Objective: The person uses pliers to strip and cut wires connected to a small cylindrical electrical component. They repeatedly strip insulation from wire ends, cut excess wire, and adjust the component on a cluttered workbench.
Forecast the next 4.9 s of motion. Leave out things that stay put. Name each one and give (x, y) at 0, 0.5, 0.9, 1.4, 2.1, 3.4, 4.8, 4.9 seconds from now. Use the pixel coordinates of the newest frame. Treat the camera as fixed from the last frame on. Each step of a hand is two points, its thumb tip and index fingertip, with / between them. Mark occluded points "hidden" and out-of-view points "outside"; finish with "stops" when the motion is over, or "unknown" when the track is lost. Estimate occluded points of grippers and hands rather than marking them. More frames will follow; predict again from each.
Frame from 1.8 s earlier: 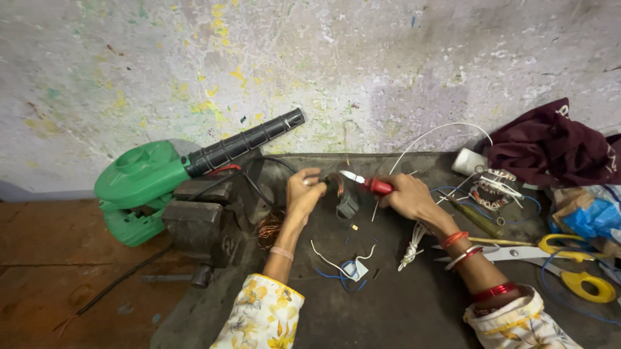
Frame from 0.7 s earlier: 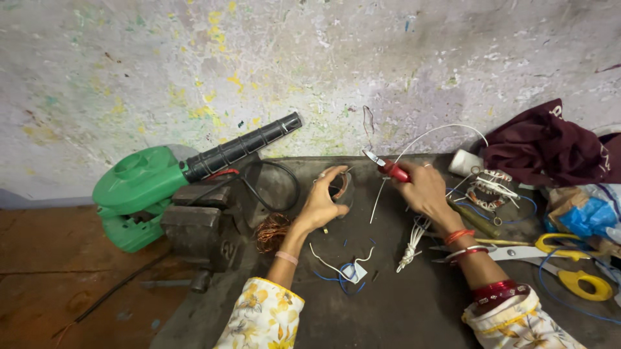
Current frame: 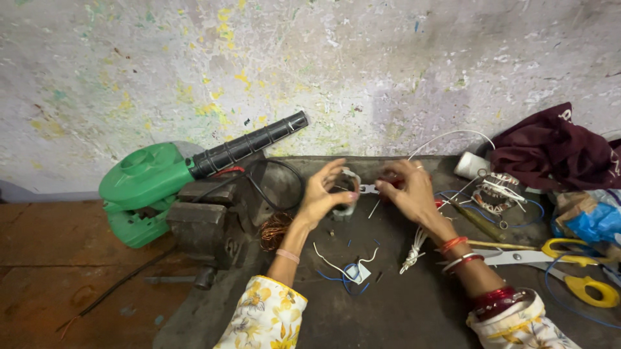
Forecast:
metal motor stator with copper windings: (345, 193) (360, 203) (358, 204) (361, 205) (360, 206) (361, 210) stops
left hand: (354, 198)/(344, 161) (363, 204)/(353, 164) (357, 192)/(343, 184) (360, 205)/(351, 183) (358, 190)/(348, 176) (337, 177)/(338, 188) (351, 180)/(342, 189) (354, 180)/(343, 188)
right hand: (379, 187)/(380, 172) (389, 170)/(384, 176) (381, 174)/(375, 177) (376, 180)/(372, 185) (379, 195)/(387, 169) (402, 194)/(392, 172) (351, 206)/(351, 191) (352, 207)/(352, 193)

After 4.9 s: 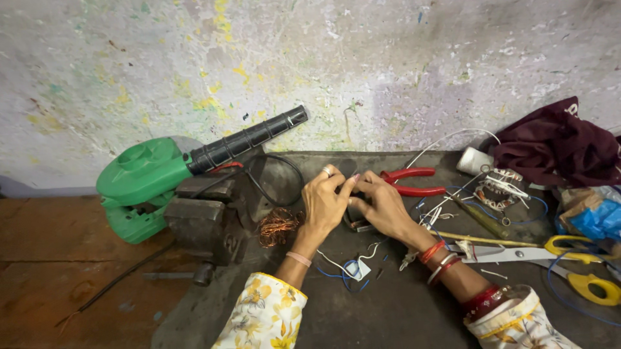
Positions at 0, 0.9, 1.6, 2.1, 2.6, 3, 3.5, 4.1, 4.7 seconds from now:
metal motor stator with copper windings: (358, 207) (365, 214) (393, 197) (391, 194) (371, 205) (366, 203) (366, 200) stops
left hand: (355, 177)/(344, 184) (353, 183)/(356, 187) (366, 215)/(371, 181) (377, 220)/(367, 173) (373, 215)/(374, 185) (374, 203)/(366, 199) (353, 188)/(351, 188) (358, 191)/(354, 170) (364, 192)/(357, 190)
right hand: (353, 203)/(353, 189) (356, 194)/(356, 201) (400, 152)/(390, 153) (386, 166)/(386, 174) (380, 165)/(372, 172) (369, 173)/(369, 176) (354, 194)/(358, 181) (354, 193)/(359, 184) (366, 178)/(369, 180)

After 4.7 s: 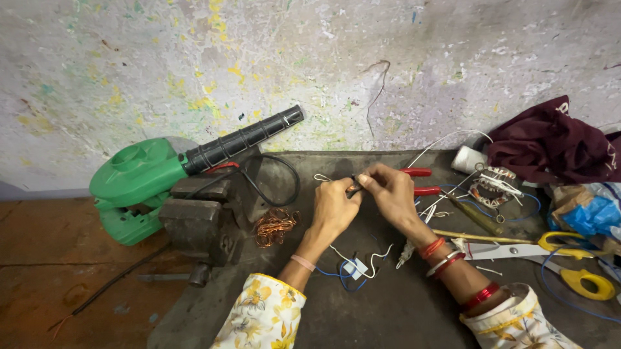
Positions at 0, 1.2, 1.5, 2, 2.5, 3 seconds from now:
right hand: (362, 177)/(365, 179) (354, 186)/(357, 178) (355, 184)/(358, 173) (360, 183)/(361, 178) (363, 176)/(366, 160) (367, 173)/(371, 152)

